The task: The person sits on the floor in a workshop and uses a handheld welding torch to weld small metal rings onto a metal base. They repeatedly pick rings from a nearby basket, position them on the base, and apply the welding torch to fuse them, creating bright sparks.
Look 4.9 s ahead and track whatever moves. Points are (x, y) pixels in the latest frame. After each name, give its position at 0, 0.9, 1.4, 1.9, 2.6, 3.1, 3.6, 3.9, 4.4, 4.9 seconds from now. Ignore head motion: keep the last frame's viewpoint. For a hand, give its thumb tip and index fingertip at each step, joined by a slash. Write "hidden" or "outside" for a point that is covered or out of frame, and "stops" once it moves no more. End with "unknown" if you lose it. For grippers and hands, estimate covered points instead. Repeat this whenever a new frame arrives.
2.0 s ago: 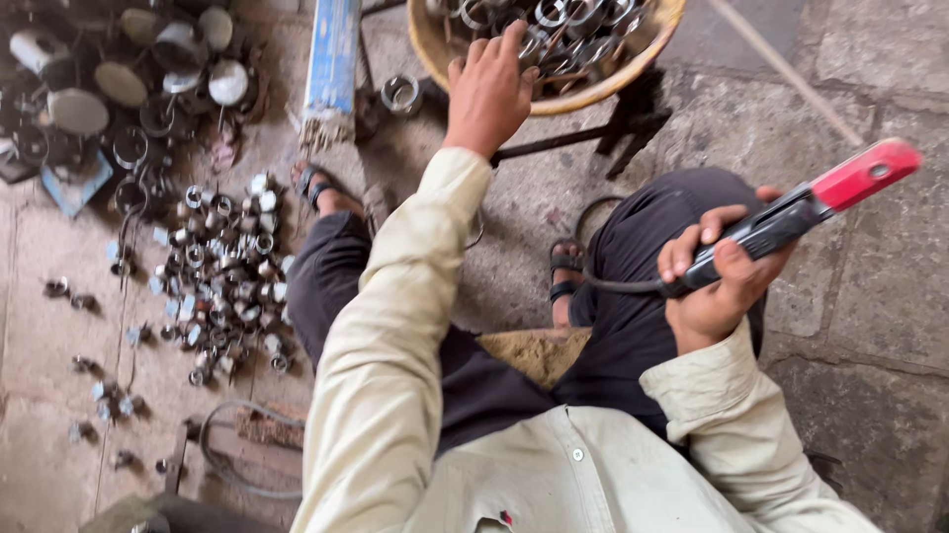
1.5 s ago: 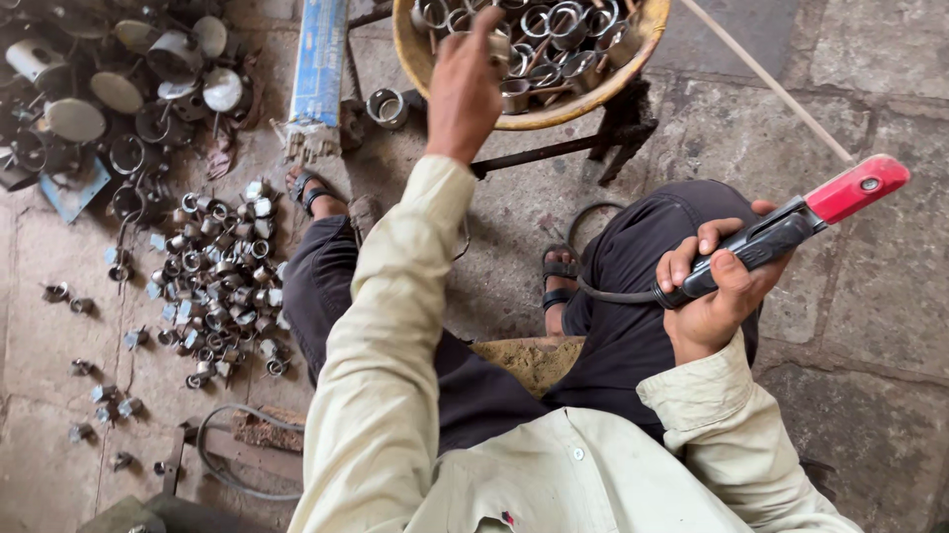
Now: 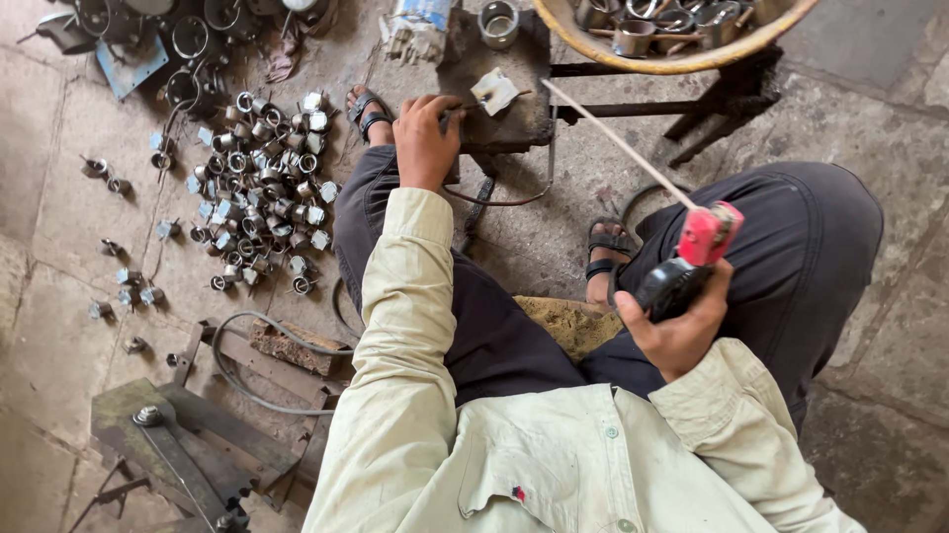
red and black welding electrode holder with rod: (687, 269) (657, 270) (664, 269) (661, 265) (661, 263) (675, 263) (666, 262) stops
right hand: (624, 298)/(689, 257) (606, 300)/(667, 255) stops

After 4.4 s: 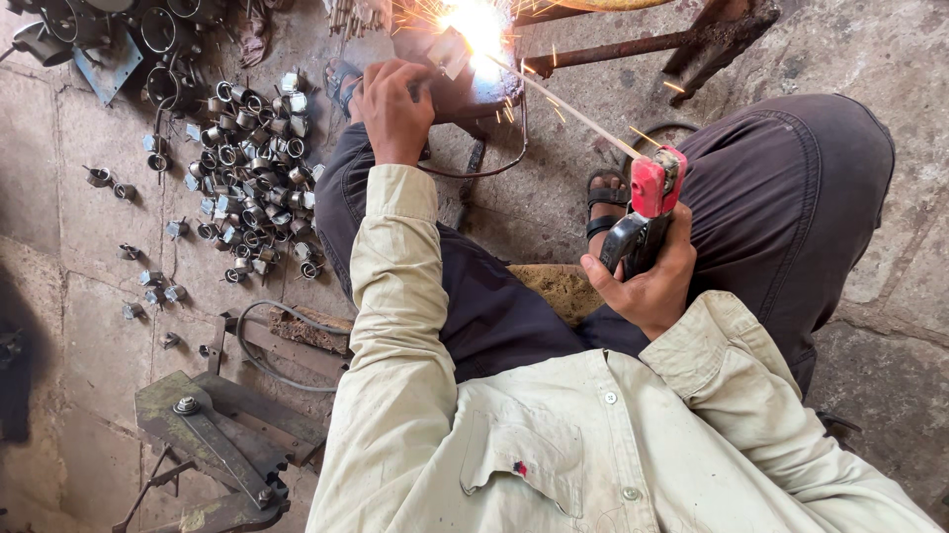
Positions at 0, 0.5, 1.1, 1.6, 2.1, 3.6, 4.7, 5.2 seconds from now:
red and black welding electrode holder with rod: (647, 219) (650, 220) (646, 220) (649, 217) (655, 216) (686, 214) outside (941, 136)
left hand: (426, 83)/(426, 76) (426, 84)/(424, 71) (424, 82)/(426, 75) (425, 82)/(426, 71) (425, 81)/(424, 72) (426, 84)/(423, 73) (434, 51)/(441, 7) outside
right hand: (589, 259)/(650, 202) (591, 261)/(652, 208) (588, 261)/(648, 208) (590, 258)/(646, 206) (592, 257)/(651, 207) (612, 248)/(680, 202) (832, 171)/outside (824, 158)/(925, 111)

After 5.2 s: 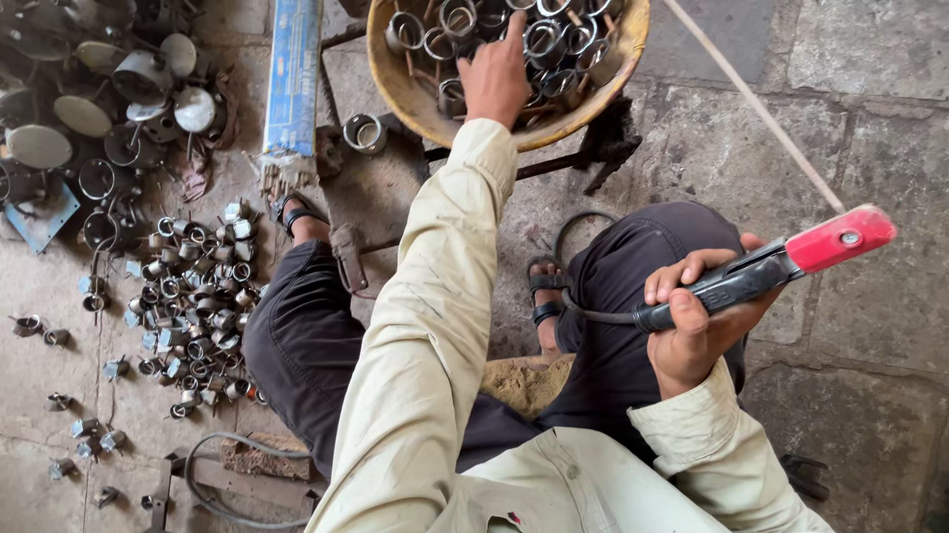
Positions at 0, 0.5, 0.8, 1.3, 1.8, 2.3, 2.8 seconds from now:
red and black welding electrode holder with rod: (767, 268) (758, 269) (733, 291) (574, 341) (559, 345) (558, 342) (547, 341)
metal ring with square plate and pin: hidden (511, 49) (375, 198) (364, 211) stops
left hand: (509, 69)/(520, 18) (503, 60)/(501, 41) (368, 197)/(369, 188) (350, 224)/(345, 216) (329, 231)/(321, 223) (342, 229)/(340, 219) (332, 226)/(324, 213)
right hand: (681, 291)/(754, 241) (675, 293)/(747, 243) (648, 313)/(723, 263) (510, 371)/(568, 315) (507, 377)/(559, 331) (509, 374)/(557, 328) (504, 377)/(550, 329)

